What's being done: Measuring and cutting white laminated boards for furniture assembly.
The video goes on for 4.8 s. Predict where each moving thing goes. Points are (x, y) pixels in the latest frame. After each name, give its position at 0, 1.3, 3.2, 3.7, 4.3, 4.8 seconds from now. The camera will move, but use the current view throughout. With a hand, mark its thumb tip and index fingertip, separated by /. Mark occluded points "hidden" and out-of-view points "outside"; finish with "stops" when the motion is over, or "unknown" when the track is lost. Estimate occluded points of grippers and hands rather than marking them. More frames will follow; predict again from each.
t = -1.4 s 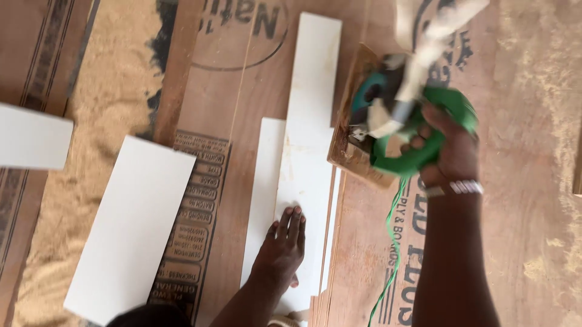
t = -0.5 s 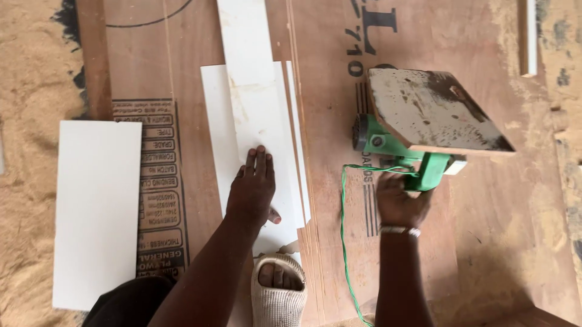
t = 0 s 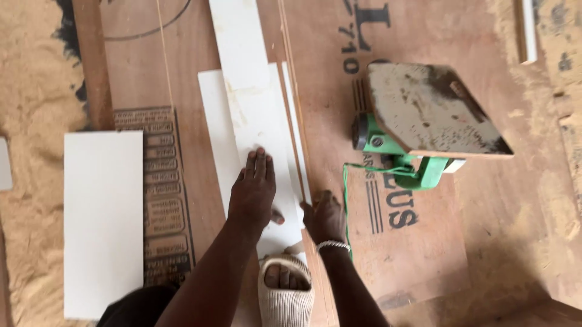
long chipped white board: (250, 104) (258, 104) (256, 116) (210, 121) (189, 174) (189, 174)
thin white offcut strip: (296, 136) (302, 129) outside stops
white rectangular laminated panel: (221, 150) (221, 150) (221, 150) (221, 150) (247, 145) (286, 216)
left hand: (280, 224)/(265, 156) (283, 217)/(266, 147) (302, 204)/(246, 173) (231, 192)/(168, 146) (245, 223)/(217, 194) (251, 249)/(247, 252)

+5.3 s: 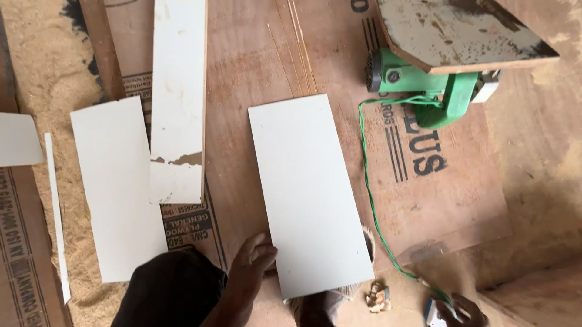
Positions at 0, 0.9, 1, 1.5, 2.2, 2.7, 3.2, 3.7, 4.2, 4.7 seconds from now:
white rectangular laminated panel: (309, 195) (313, 187) (313, 187) (313, 187) (307, 180) (306, 178) (306, 178) (310, 193) (296, 188) (286, 194)
blue tape measure: hidden (352, 299) (350, 304) (335, 293) (409, 231) (401, 224) (399, 224) (409, 224) (388, 125) (431, 127)
left hand: (274, 247)/(270, 237) (336, 285)/(334, 292) (330, 294)/(327, 305) (320, 286)/(317, 280) (289, 254)/(281, 251) (287, 252)/(284, 251) (287, 252)/(282, 252) (278, 233)/(280, 239) (272, 184)/(266, 169) (245, 213)/(240, 201)

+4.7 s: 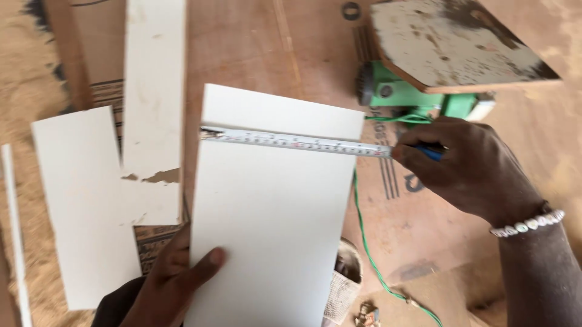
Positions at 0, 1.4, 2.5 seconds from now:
white rectangular laminated panel: (270, 218) (268, 211) (69, 221)
blue tape measure: (429, 153) (446, 188) hidden
left hand: (224, 244)/(221, 224) (236, 214)/(235, 194) (14, 214)/outside
right hand: (392, 148)/(401, 151) (425, 185)/(423, 188) (295, 135)/(319, 115)

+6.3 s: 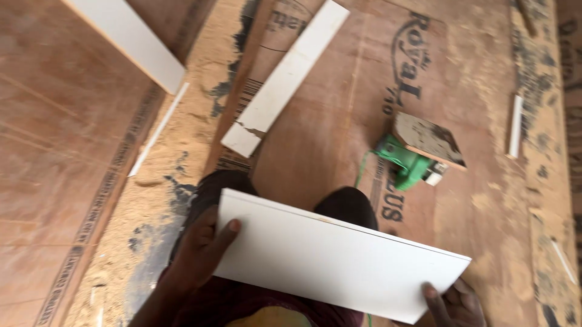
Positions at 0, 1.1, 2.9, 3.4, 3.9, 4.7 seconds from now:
long chipped white board: (286, 78) (286, 78) (286, 78) (289, 82) (263, 42) (269, 38)
white rectangular laminated panel: (336, 259) (347, 259) (320, 203) hidden hidden (304, 136)
left hand: (238, 223)/(246, 223) (227, 234)/(232, 232) (245, 168)/(239, 146) (270, 137)/(242, 105) (216, 91)/(194, 57) (223, 109)/(199, 79)

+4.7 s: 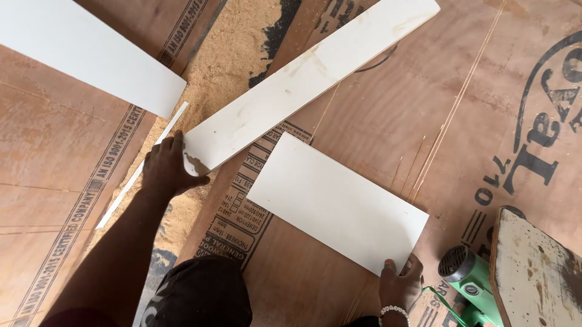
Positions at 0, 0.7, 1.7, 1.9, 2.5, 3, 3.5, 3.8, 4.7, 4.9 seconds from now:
long chipped white board: (300, 84) (283, 108) (283, 108) (283, 108) (283, 108) hidden hidden hidden hidden hidden
white rectangular laminated panel: (338, 203) (325, 224) (286, 253) (307, 265) outside stops
left hand: (210, 187)/(181, 133) (250, 195)/(238, 190) (227, 216)/(216, 187) (227, 221)/(215, 191) (256, 290)/(253, 267) outside outside outside outside outside
right hand: (388, 264)/(409, 258) (378, 265)/(395, 257) (343, 289)/(380, 261) (343, 297)/(381, 270) outside outside outside outside outside outside

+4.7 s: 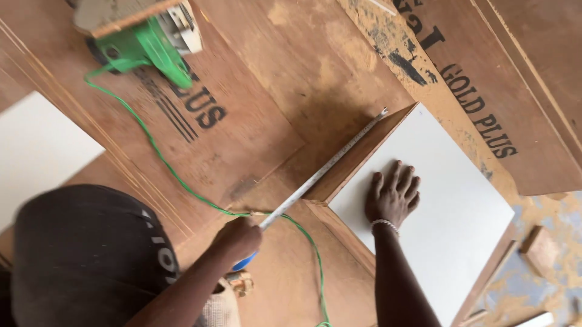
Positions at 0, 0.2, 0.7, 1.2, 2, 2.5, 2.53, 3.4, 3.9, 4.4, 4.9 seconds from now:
blue tape measure: (242, 261) (245, 270) (248, 293) (284, 255) (290, 269) stops
left hand: (259, 237)/(254, 240) (263, 243)/(260, 248) (267, 263)/(264, 267) (298, 228)/(296, 245) (302, 236)/(302, 249) (299, 235)/(299, 244) (298, 235)/(299, 243) (296, 235)/(295, 242) stops

